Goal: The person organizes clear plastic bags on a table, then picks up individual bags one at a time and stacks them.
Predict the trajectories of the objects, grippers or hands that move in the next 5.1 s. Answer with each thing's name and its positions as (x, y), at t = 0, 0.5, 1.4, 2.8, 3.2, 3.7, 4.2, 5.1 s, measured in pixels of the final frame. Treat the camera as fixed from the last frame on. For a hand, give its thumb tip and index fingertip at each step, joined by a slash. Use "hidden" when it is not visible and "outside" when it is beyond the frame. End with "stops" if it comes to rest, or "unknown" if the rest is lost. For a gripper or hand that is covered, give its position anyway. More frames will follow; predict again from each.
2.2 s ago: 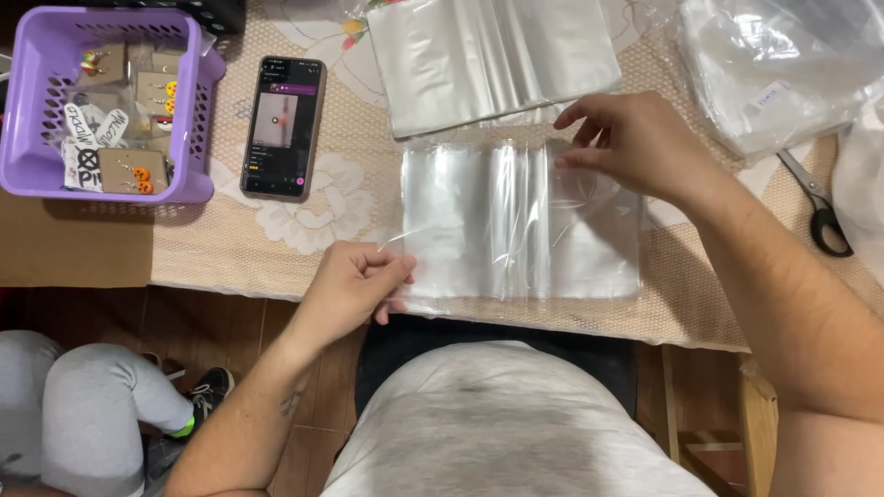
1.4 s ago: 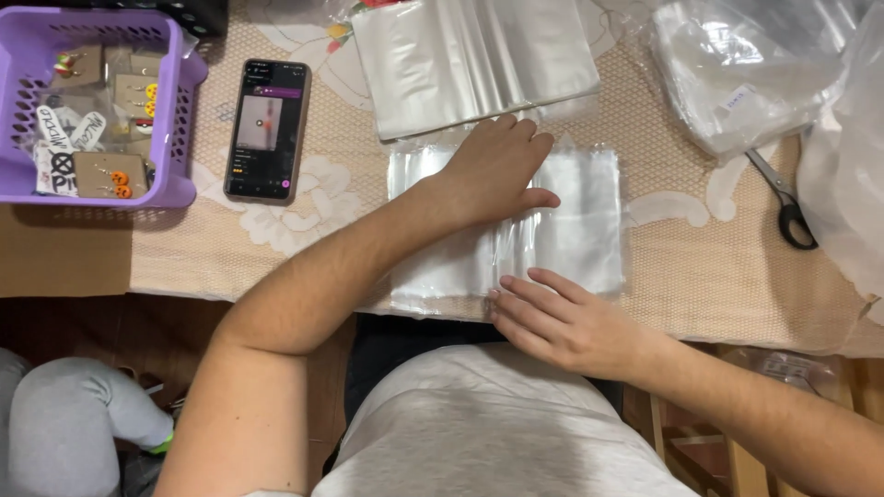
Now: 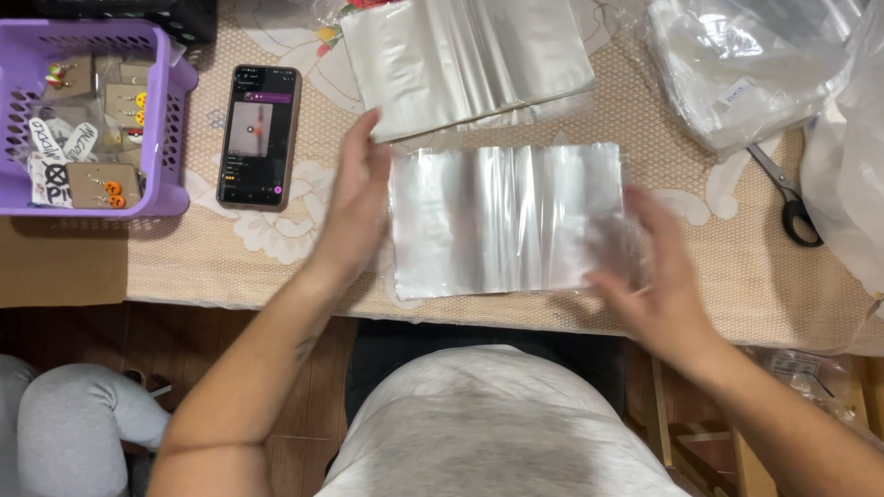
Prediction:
thin bunch of clear plastic bags: hidden hidden hidden hidden hidden (460, 57) (459, 52) (423, 20)
left hand: (383, 143)/(377, 108) (316, 194)/(357, 186) (541, 161)/(528, 129) (500, 169)/(501, 111) (470, 125)/(453, 120) (441, 122)/(451, 134) (426, 64)/(444, 82) (385, 32)/outside
right hand: (590, 271)/(621, 193) (679, 184)/(672, 157) (511, 303)/(513, 277) (572, 264)/(615, 167) (500, 118)/(492, 76) (497, 124)/(477, 75) (483, 73)/(482, 72) outside

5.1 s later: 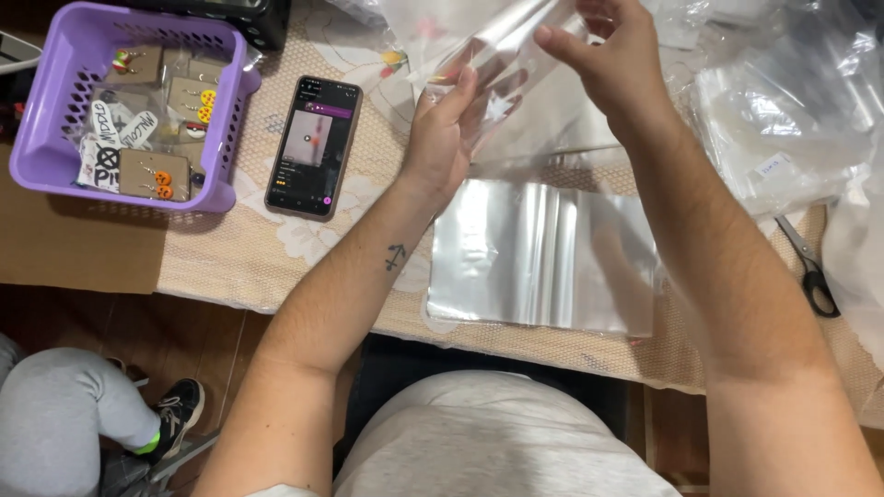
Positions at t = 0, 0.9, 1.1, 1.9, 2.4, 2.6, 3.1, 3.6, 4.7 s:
thin bunch of clear plastic bags: (504, 62) (542, 82) (512, 75) (405, 80) (502, 97) (499, 91) (491, 83) (410, 73) (429, 88)
clear plastic bag: hidden hidden (598, 81) (553, 251) (553, 255) (553, 255) (553, 255) hidden hidden
clear plastic bag: hidden hidden hidden hidden (553, 114) (554, 103) (603, 106) (581, 251) (552, 253)
left hand: (472, 69)/(484, 38) (463, 55)/(493, 33) (447, 41)/(469, 17) (344, 3)/outside (464, 50)/(496, 33) (471, 52)/(503, 41) (452, 41)/(483, 22) (352, 1)/outside (374, 10)/(387, 13)
right hand: (538, 30)/outside outside (700, 1)/(704, 25) (554, 199)/(552, 190) (597, 70)/(631, 44) (606, 68)/(628, 67) (673, 57)/(658, 51) (580, 196)/(567, 193) (559, 210)/(579, 203)

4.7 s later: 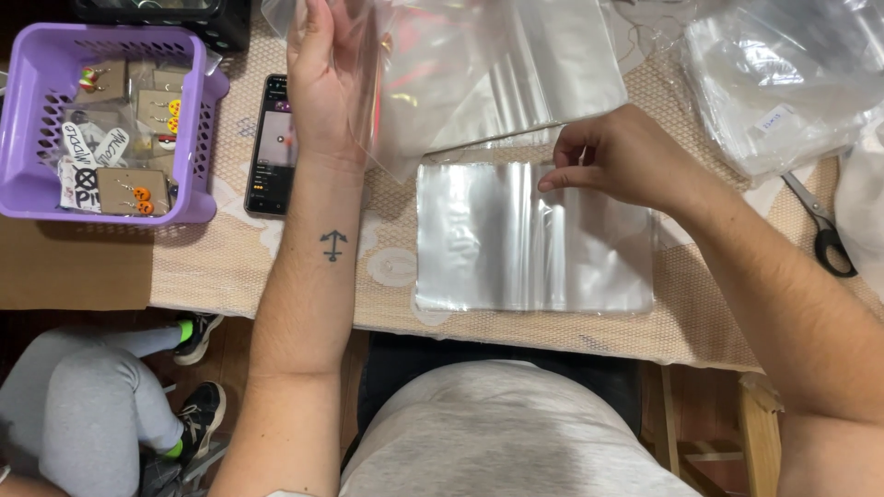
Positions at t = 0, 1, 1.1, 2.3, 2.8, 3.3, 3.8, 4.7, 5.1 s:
thin bunch of clear plastic bags: (387, 76) (421, 63) (414, 63) (461, 75) (464, 68) (374, 74) (365, 67) (452, 68) (334, 79)
clear plastic bag: hidden (554, 111) (566, 156) (540, 238) (540, 238) hidden hidden hidden hidden
clear plastic bag: hidden hidden hidden (525, 86) (572, 87) (579, 217) (541, 237) (541, 239) hidden
clear plastic bag: hidden hidden hidden hidden hidden hidden hidden (596, 85) (548, 226)
left hand: outside/(329, 1) (370, 12)/outside (348, 4)/outside (429, 42)/(447, 25) (426, 37)/(466, 22) outside outside (400, 26)/(435, 20) (246, 0)/outside
right hand: (541, 190)/(562, 180) (607, 107)/(591, 112) (586, 155)/(568, 157) (562, 55)/(585, 38) (618, 33)/(614, 30) (597, 149)/(581, 144) (557, 182)/(557, 160) (638, 33)/(634, 37) (588, 172)/(576, 172)

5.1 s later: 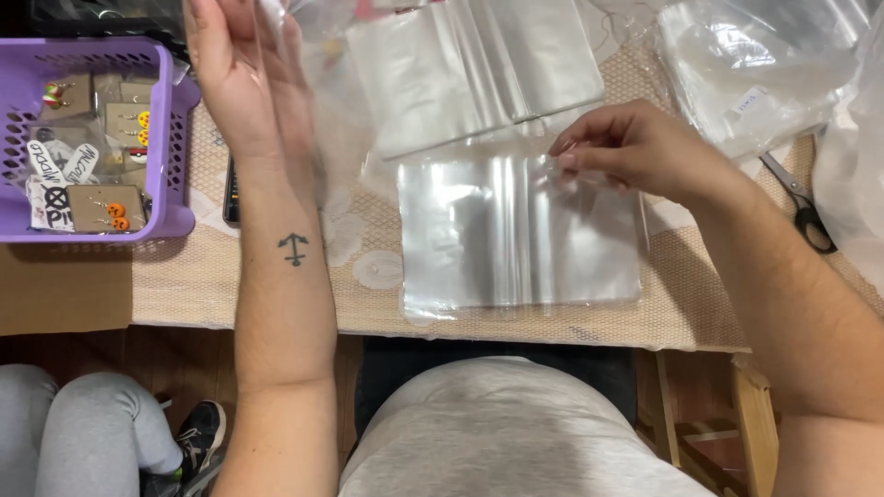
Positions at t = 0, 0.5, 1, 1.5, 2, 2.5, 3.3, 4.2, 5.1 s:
thin bunch of clear plastic bags: (304, 83) (373, 73) (438, 68) (349, 72) (303, 116) hidden hidden hidden hidden
clear plastic bag: hidden hidden (508, 75) (542, 206) (521, 229) (520, 237) hidden hidden hidden
clear plastic bag: hidden hidden hidden hidden hidden (452, 143) (530, 220) (519, 237) (519, 237)
left hand: (206, 7)/outside (289, 2)/outside (384, 39)/(428, 20) (279, 2)/outside outside (381, 41)/(394, 33) (430, 296)/(450, 248) (440, 138)/(439, 100) (429, 125)/(407, 135)
right hand: (565, 164)/(553, 164) (539, 163)/(544, 112) (560, 60)/(569, 54) (573, 143)/(572, 151) (536, 180)/(542, 171) (480, 106)/(487, 98) (600, 136)/(582, 127) (553, 140)/(533, 123) (508, 118)/(532, 103)

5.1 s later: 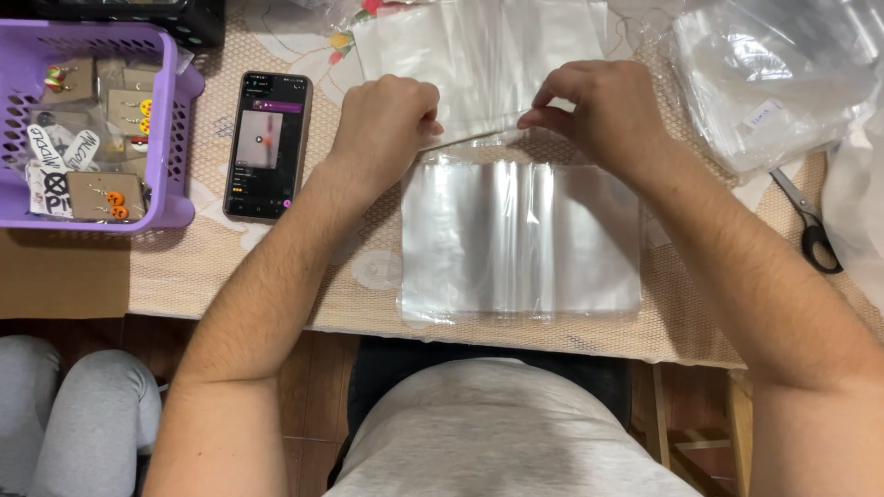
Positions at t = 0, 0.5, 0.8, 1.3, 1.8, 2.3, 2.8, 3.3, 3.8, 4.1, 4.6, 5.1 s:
clear plastic bag: (483, 69) (489, 79) (523, 240) stops
left hand: (436, 125)/(413, 134) (393, 149)/(420, 153) (436, 269)/(440, 282) (543, 197)/(545, 176) (565, 184)/(548, 172) (575, 198)/(575, 164) (553, 182)/(549, 164) (542, 175)/(549, 165) (525, 170)/(502, 164) (504, 156)/(500, 149) (488, 137)/(471, 129) (467, 142)/(461, 141)
right hand: (516, 121)/(542, 107) (596, 94)/(584, 112) (559, 291)/(551, 289) (507, 338)/(513, 315) (523, 309)/(523, 302) (523, 311)/(526, 298) (522, 314)/(528, 292) (523, 314)/(532, 291) (527, 323)/(539, 299) (497, 319)/(506, 290) (526, 136)/(512, 93) (526, 127)/(510, 89)

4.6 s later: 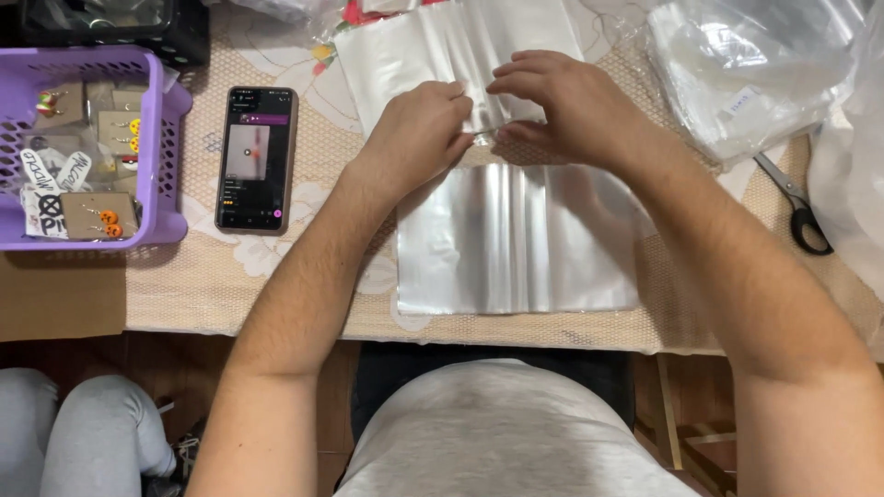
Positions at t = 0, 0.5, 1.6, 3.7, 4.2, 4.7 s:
thick bunch of clear plastic bags: (463, 66) (463, 66) (460, 56) (441, 52) stops
left hand: (471, 137)/(454, 130) (451, 143)/(446, 143) (416, 82)/(430, 94) (374, 35)/(403, 25) (382, 38)/(410, 30) (363, 26)/(381, 13)
right hand: (506, 133)/(490, 92) (507, 125)/(489, 89) (489, 68)/(486, 79) unknown

